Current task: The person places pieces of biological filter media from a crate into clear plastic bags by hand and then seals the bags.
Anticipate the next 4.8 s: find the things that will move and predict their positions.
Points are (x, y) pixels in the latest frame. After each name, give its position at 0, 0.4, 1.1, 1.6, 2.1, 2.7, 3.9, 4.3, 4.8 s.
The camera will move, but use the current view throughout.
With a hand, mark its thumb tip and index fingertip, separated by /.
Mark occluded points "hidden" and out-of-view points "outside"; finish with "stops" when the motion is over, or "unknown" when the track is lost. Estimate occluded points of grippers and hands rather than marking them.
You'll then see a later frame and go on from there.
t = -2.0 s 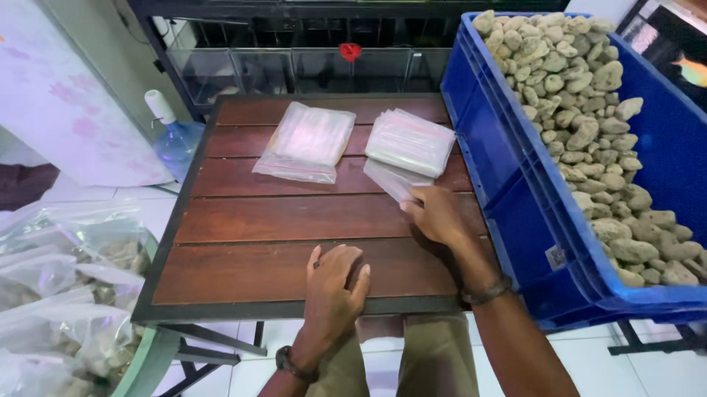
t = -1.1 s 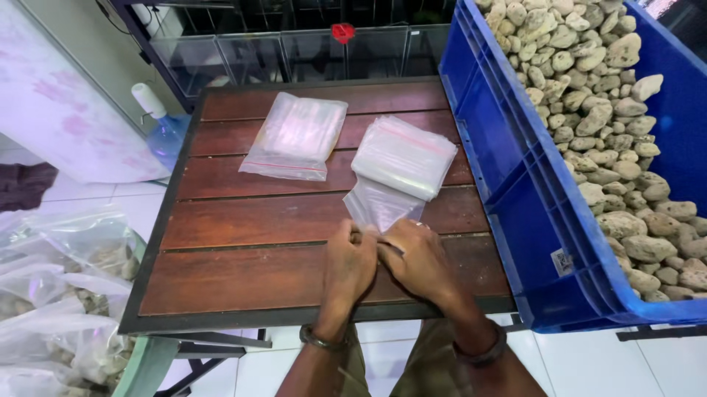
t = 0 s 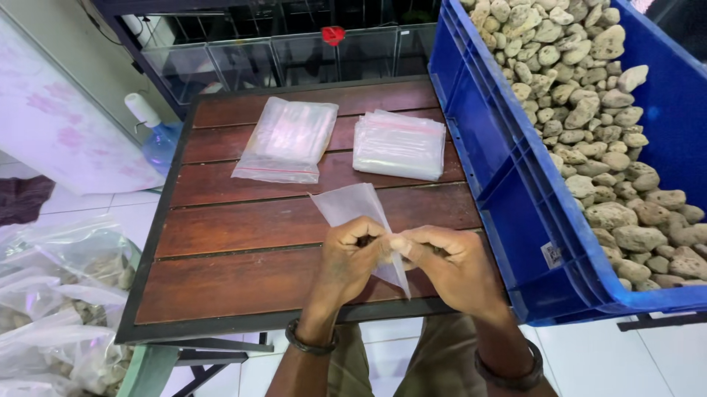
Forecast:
clear zip bag: (362, 226) (368, 224) (394, 216) (397, 203) (401, 208) (479, 213) (468, 104) (470, 104) (489, 97)
left hand: (405, 236)/(392, 248) (415, 240)/(401, 251) (432, 242)/(419, 245) (435, 231)/(428, 246) (416, 236)/(406, 230) (465, 243)/(447, 221) (455, 108)/(425, 102) (455, 109)/(425, 106) (479, 98)/(451, 99)
right hand: (397, 242)/(389, 239) (409, 258)/(407, 251) (423, 269)/(426, 239) (440, 234)/(438, 237) (456, 230)/(442, 213) (524, 214)/(511, 212) (494, 103)/(502, 58) (482, 113)/(487, 83) (487, 122)/(506, 120)

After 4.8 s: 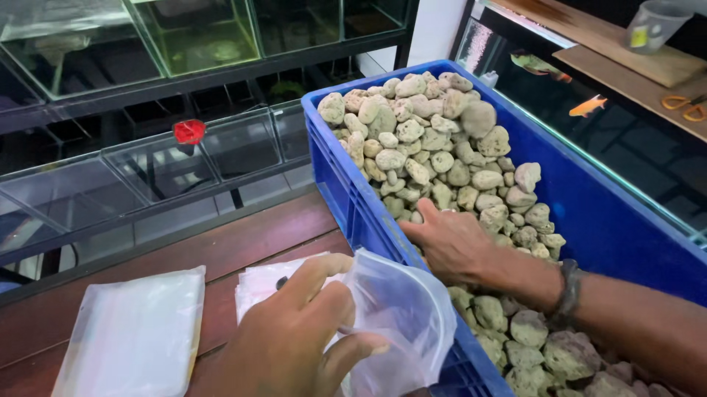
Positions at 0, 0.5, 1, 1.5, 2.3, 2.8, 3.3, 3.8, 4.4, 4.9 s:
clear zip bag: (395, 322) (426, 336) (440, 354) (442, 373) (432, 362) (439, 351) (443, 356) (440, 372) (430, 367) (438, 383)
handful of porous filter stones: (442, 237) (479, 293) (531, 246) (482, 258) outside hidden hidden hidden hidden hidden
handful of porous filter stones: hidden hidden hidden hidden hidden hidden hidden (403, 198) (462, 258) (459, 308)
left hand: (382, 339)/(341, 324) (406, 348)/(364, 332) (426, 361)/(387, 337) (434, 348)/(398, 326) (425, 358)/(378, 345) (415, 363)/(374, 359) (420, 381)/(384, 360) (410, 374)/(376, 367) (413, 372)/(375, 353) (416, 365)/(383, 353)
right hand: (393, 256)/(411, 241) (446, 324)/(446, 302) (506, 275)/(497, 258) (437, 305)/(419, 281) (470, 212)/(461, 207) (371, 190)/(371, 144) (369, 202)/(386, 170) (381, 218)/(393, 192) (445, 285)/(436, 296) (417, 300)/(425, 330)

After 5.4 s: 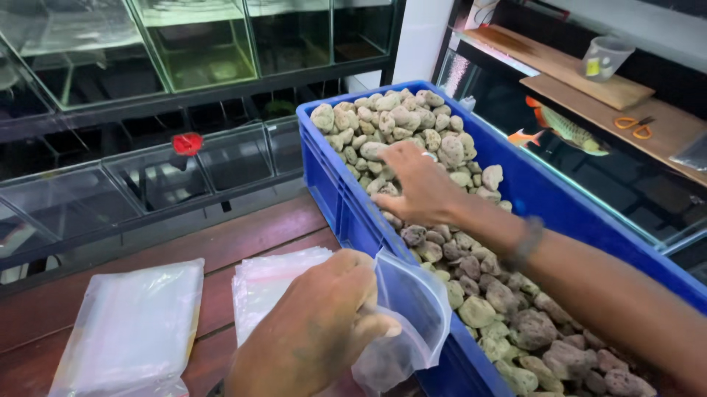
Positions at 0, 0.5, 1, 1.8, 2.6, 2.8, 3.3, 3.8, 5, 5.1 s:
clear zip bag: (404, 322) (405, 325) (405, 323) (404, 325) (406, 328) (401, 333) (394, 358) outside outside outside
handful of porous filter stones: hidden (375, 185) (382, 185) (434, 213) hidden hidden hidden hidden hidden hidden
left hand: (391, 329)/(359, 312) (388, 332)/(356, 315) (387, 328)/(356, 313) (389, 327)/(359, 311) (389, 322)/(356, 315) (404, 320)/(355, 318) (344, 277)/(354, 305) outside outside outside
right hand: (373, 200)/(373, 158) (357, 203)/(362, 179) (358, 202)/(374, 206) (418, 225)/(406, 218) (486, 310)/(458, 300) (442, 389)/(433, 321) (435, 390)/(437, 378) outside outside outside

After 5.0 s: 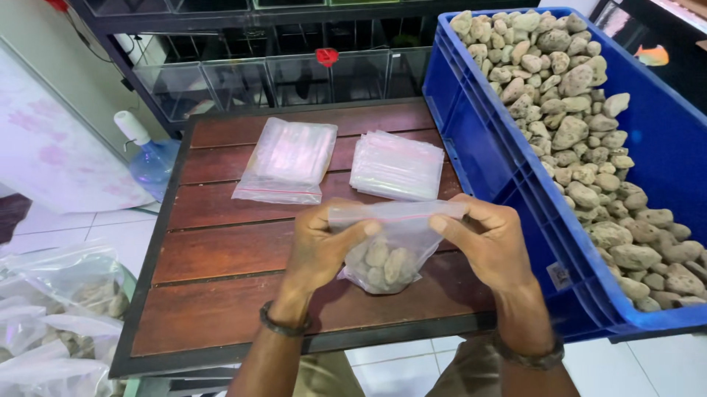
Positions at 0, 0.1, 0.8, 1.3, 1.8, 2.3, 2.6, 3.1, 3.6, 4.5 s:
clear zip bag: (389, 245) (387, 243) (395, 253) (397, 247) (395, 244) (378, 251) (301, 285) outside outside outside
left hand: (378, 223)/(372, 213) (382, 221)/(375, 213) (401, 223)/(393, 214) (360, 219)/(358, 208) (348, 219)/(353, 207) (337, 273)/(316, 240) (329, 328)/(284, 286) (173, 352)/(107, 316) outside outside
right hand: (434, 220)/(432, 218) (432, 220)/(432, 213) (408, 224)/(406, 218) (436, 220)/(435, 219) (444, 226)/(459, 220) (418, 207)/(412, 217) (368, 302)/(342, 215) (63, 274)/(67, 266) outside outside

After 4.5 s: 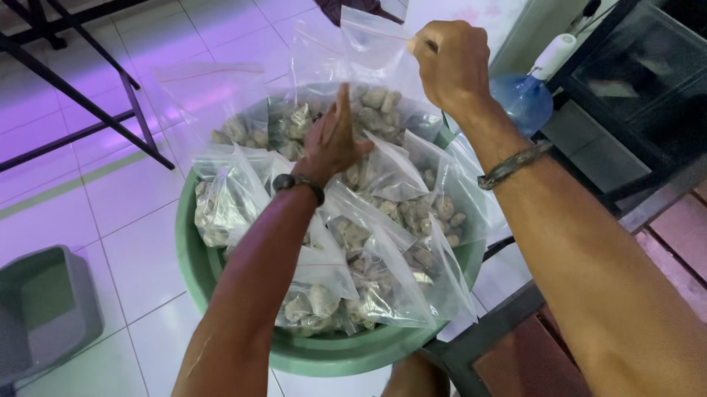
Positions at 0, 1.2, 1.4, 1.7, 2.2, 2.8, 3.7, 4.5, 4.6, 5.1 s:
left hand: (373, 147)/(343, 83) (392, 117)/(360, 99) (388, 116)/(363, 104) (392, 113)/(374, 97) (424, 154)/(413, 131) outside outside outside outside outside
right hand: (414, 46)/(425, 66) (416, 55)/(416, 68) (421, 58)/(423, 70) (421, 73)/(435, 78) (583, 233)/(584, 203) outside outside outside outside outside

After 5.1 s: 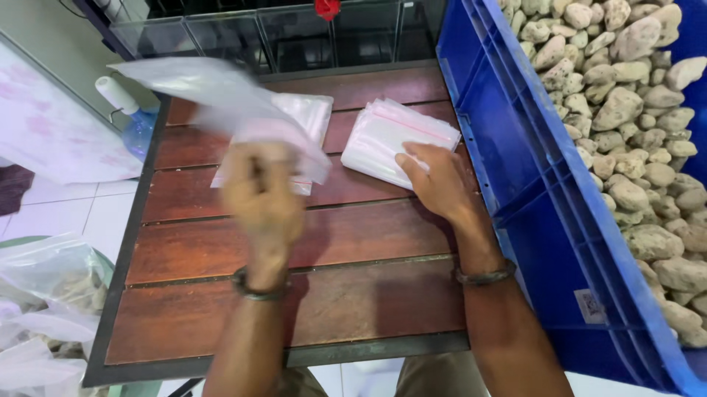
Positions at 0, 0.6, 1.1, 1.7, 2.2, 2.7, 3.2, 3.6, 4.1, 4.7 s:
clear zip bag: (226, 108) (329, 172) (341, 172) (314, 179) (322, 181) (317, 178) (361, 159) (433, 198) (478, 214) (540, 126)
left hand: (280, 154)/(286, 160) (388, 186)/(381, 188) (374, 180)/(370, 190) (365, 177)/(355, 175) (361, 175)/(361, 188) (359, 171)/(355, 186) (354, 162)/(340, 160) (417, 199)/(396, 201) (492, 225)/(478, 199) (515, 129)/(482, 116)
right hand: (402, 156)/(402, 145) (380, 169)/(377, 165) (387, 166)/(380, 165) (374, 170)/(368, 169) (374, 175)/(373, 175) (372, 169)/(370, 170) (400, 147)/(394, 157) (488, 199)/(462, 163) (538, 197)/(508, 167) (598, 203)/(598, 145)

